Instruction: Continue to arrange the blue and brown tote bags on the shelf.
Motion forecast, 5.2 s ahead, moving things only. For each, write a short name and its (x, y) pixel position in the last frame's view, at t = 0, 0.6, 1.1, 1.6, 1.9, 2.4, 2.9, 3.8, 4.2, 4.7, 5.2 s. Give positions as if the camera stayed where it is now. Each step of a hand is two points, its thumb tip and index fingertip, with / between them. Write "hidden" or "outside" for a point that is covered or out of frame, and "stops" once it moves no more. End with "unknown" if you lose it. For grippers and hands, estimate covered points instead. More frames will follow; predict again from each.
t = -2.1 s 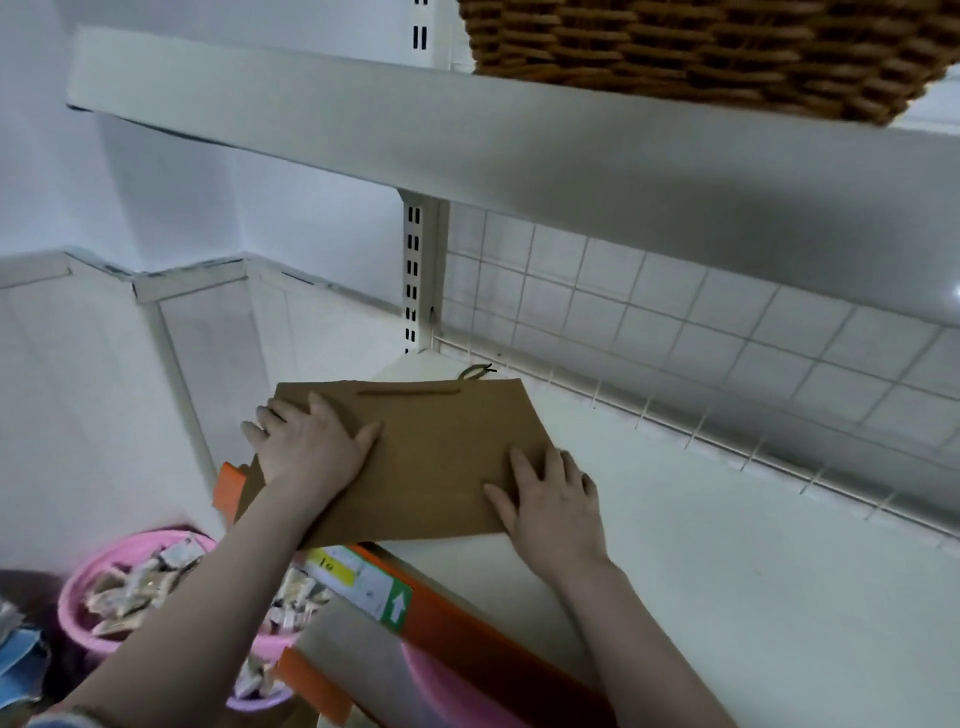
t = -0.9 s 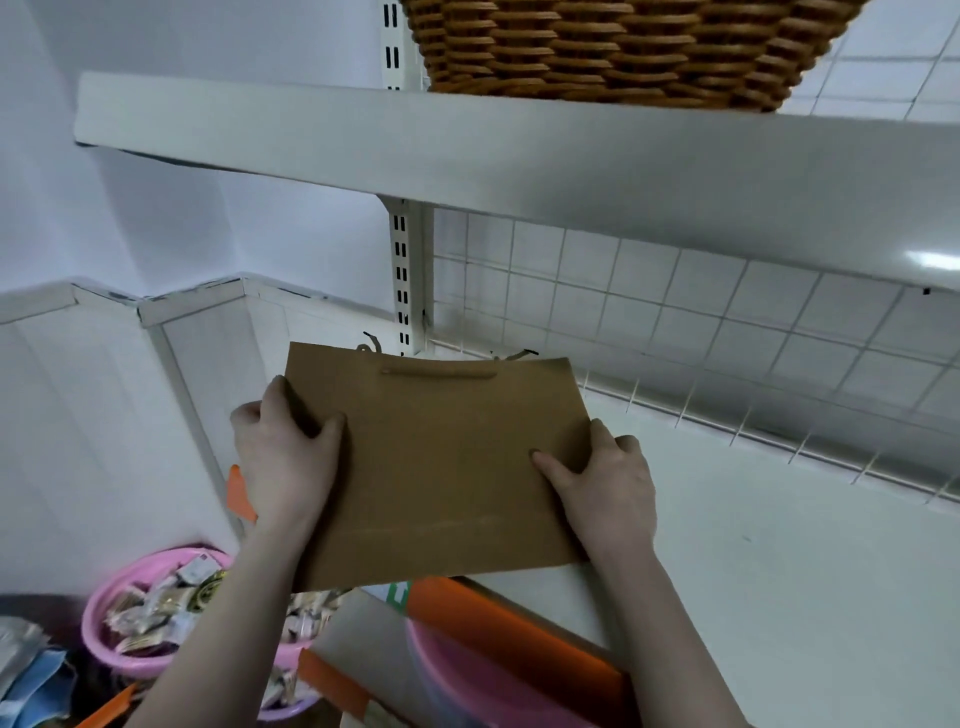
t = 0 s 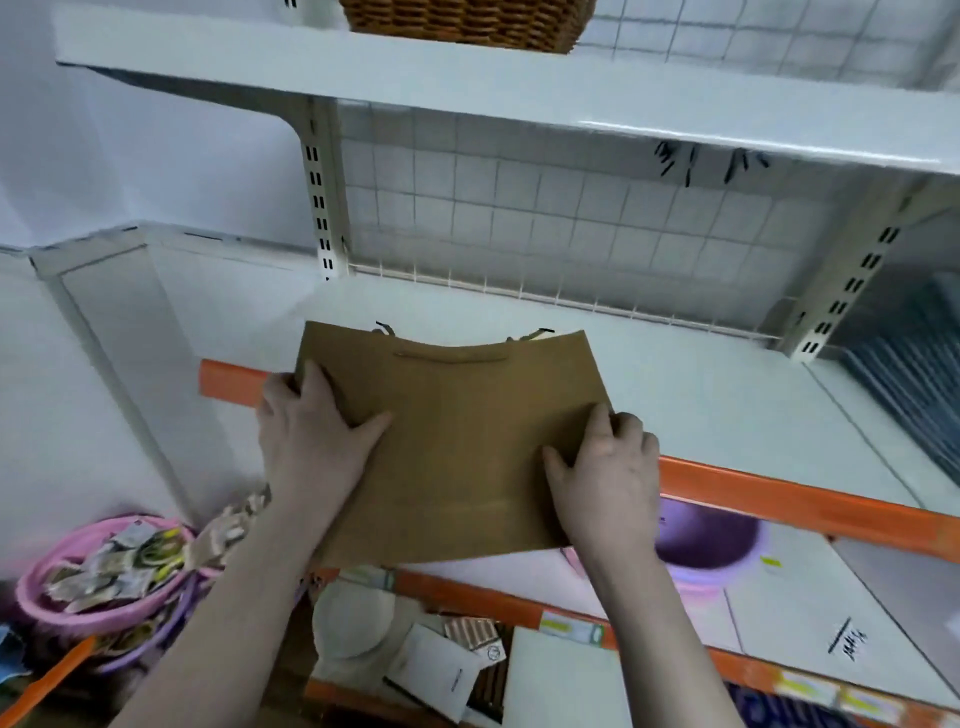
bunch of brown paper tote bags: (453, 443) (854, 569) outside outside outside outside outside outside outside outside outside
left hand: (387, 413)/(314, 374) (741, 498)/(661, 423) outside outside outside outside outside outside outside outside outside
right hand: (551, 445)/(600, 416) outside outside outside outside outside outside outside outside outside outside

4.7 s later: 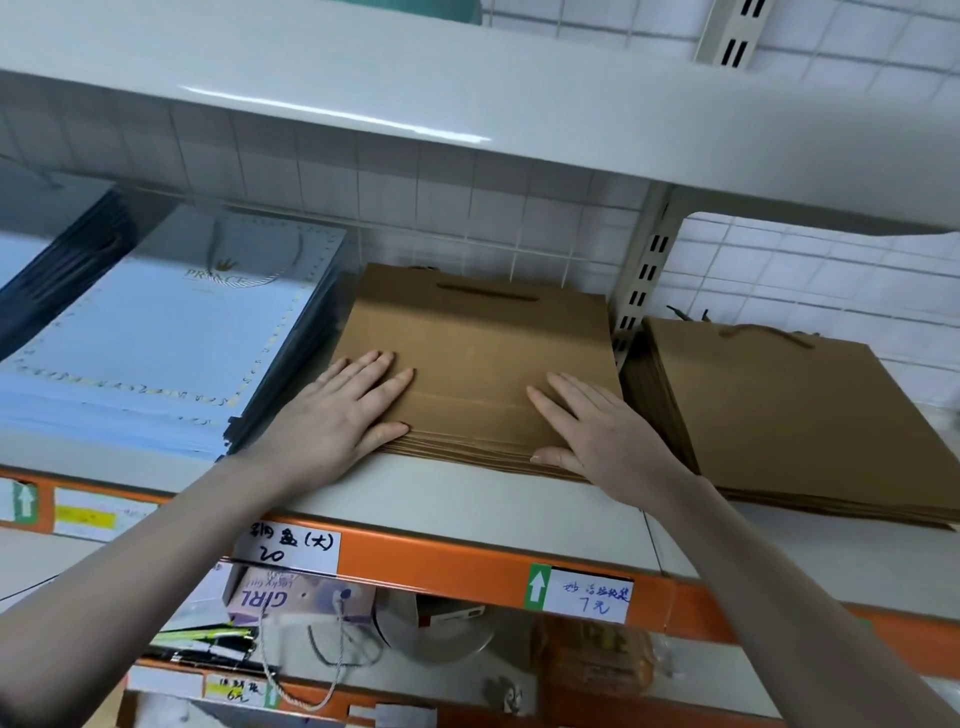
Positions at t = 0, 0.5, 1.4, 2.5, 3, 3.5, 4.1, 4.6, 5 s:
left hand: (410, 416)/(404, 370) (401, 454)/(407, 364) (402, 456)/(408, 365) (367, 463)/(416, 383) (425, 464)/(382, 375) (387, 462)/(317, 357) (378, 450)/(328, 356) stops
right hand: (535, 448)/(552, 414) (535, 470)/(526, 379) (565, 473)/(539, 385) (589, 496)/(563, 413) (562, 473)/(618, 388) (584, 401)/(625, 374) (552, 428)/(618, 366) (560, 474)/(629, 386) (575, 482)/(628, 385)

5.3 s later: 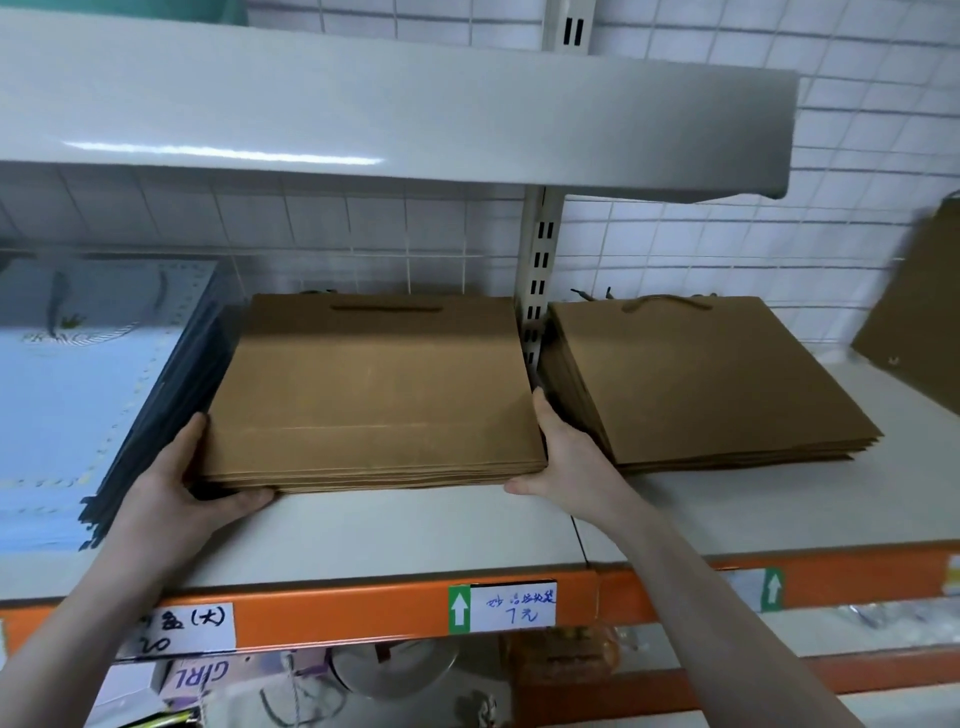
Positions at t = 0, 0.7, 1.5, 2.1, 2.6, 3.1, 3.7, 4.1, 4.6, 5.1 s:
left hand: (274, 495)/(206, 407) (275, 508)/(209, 411) (275, 504)/(213, 409) (268, 503)/(200, 413) (266, 495)/(203, 404) (260, 503)/(234, 406) (329, 460)/(313, 396) (310, 485)/(328, 388) (271, 485)/(304, 393) (287, 487)/(313, 398)
right hand: (498, 485)/(537, 382) (499, 499)/(512, 416) (489, 460)/(537, 389) (483, 476)/(532, 379) (495, 487)/(503, 376) (487, 484)/(488, 384) (474, 458)/(477, 379) (473, 461)/(471, 377) (461, 444)/(451, 377) (460, 484)/(444, 394)

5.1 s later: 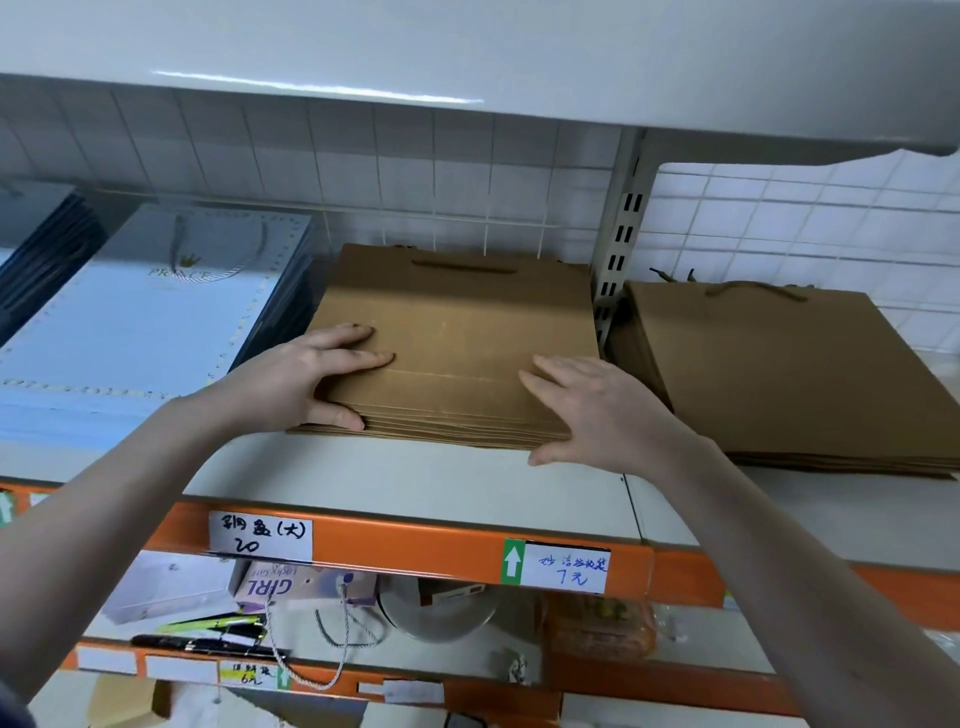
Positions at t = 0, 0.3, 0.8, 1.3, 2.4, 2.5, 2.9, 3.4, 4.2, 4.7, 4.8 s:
left hand: (361, 428)/(389, 350) (371, 437)/(389, 353) (372, 441)/(390, 352) (373, 434)/(387, 350) (506, 433)/(483, 336) (550, 438)/(522, 341) (735, 471)/(649, 400) (728, 421)/(658, 388) (703, 457)/(702, 357) (696, 464)/(700, 368) (699, 461)/(701, 366)
right hand: (521, 448)/(513, 359) (527, 439)/(509, 362) (485, 431)/(494, 356) (484, 442)/(488, 348) (617, 449)/(660, 382) (676, 453)/(720, 407) (843, 462)/(831, 407) (864, 441)/(804, 388) (881, 467)/(849, 377) (890, 468)/(865, 379) (888, 466)/(867, 374)

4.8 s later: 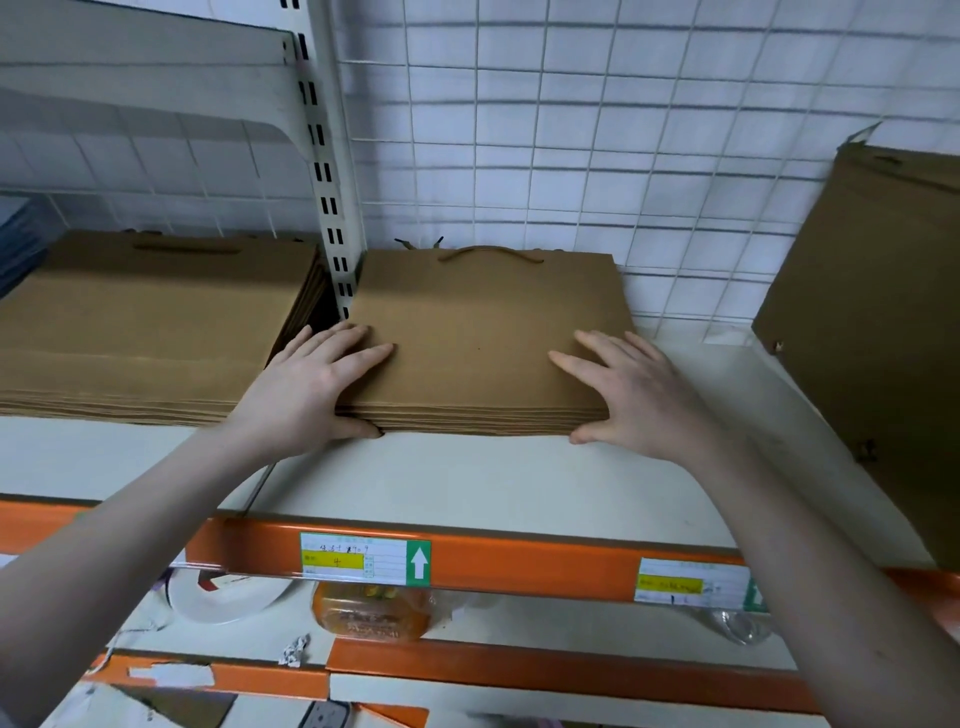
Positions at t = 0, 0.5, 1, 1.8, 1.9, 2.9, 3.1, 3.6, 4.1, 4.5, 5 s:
left hand: (377, 433)/(386, 336) (374, 445)/(305, 345) (380, 455)/(360, 366) (363, 425)/(331, 341) (362, 425)/(333, 340) (367, 410)/(328, 341) (369, 409)/(330, 341) (368, 431)/(328, 341) stops
right hand: (562, 432)/(546, 339) (568, 424)/(636, 323) (580, 404)/(645, 335) (595, 433)/(638, 347) (595, 431)/(638, 347) (596, 412)/(637, 345) (596, 413)/(637, 348) (600, 439)/(637, 349) (598, 434)/(644, 357) (601, 432)/(657, 353) (591, 430)/(650, 350)

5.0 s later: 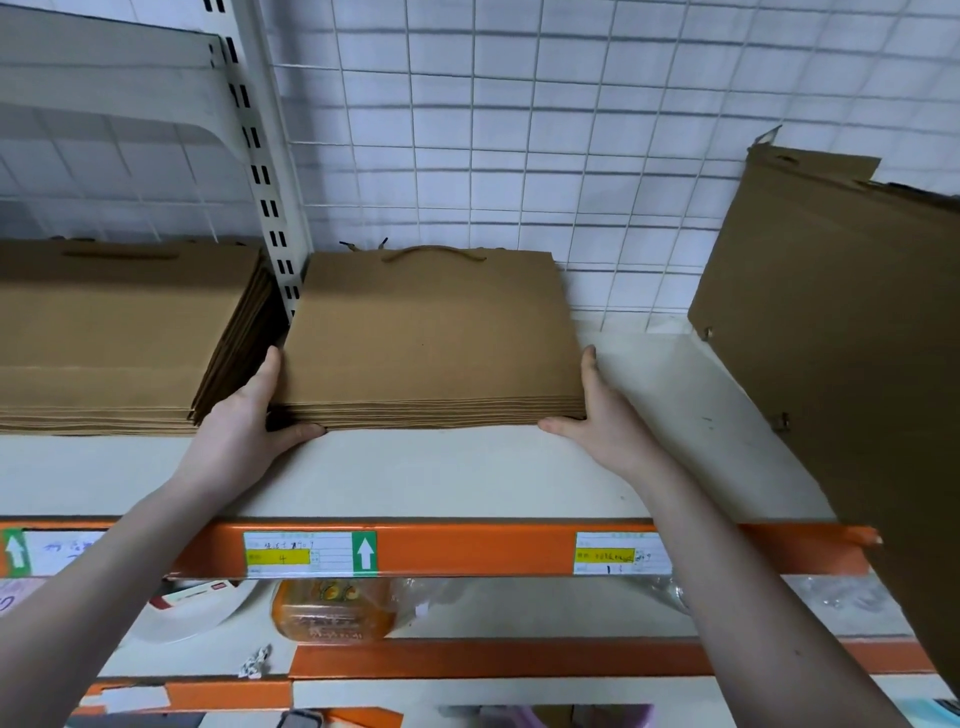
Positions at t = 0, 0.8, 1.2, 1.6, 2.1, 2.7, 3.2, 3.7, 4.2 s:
left hand: (319, 429)/(275, 342) (316, 433)/(312, 356) (349, 421)/(307, 349) (349, 387)/(317, 350) (359, 391)/(318, 344) (349, 431)/(317, 362) (344, 446)/(333, 357) (337, 436)/(311, 352) (81, 440)/outside
right hand: (536, 418)/(588, 339) (513, 401)/(536, 333) (491, 399)/(515, 337) (486, 387)/(509, 354) (488, 393)/(513, 363) (495, 442)/(512, 378) (477, 434)/(503, 352) (452, 410)/(481, 326) (292, 469)/(319, 392)

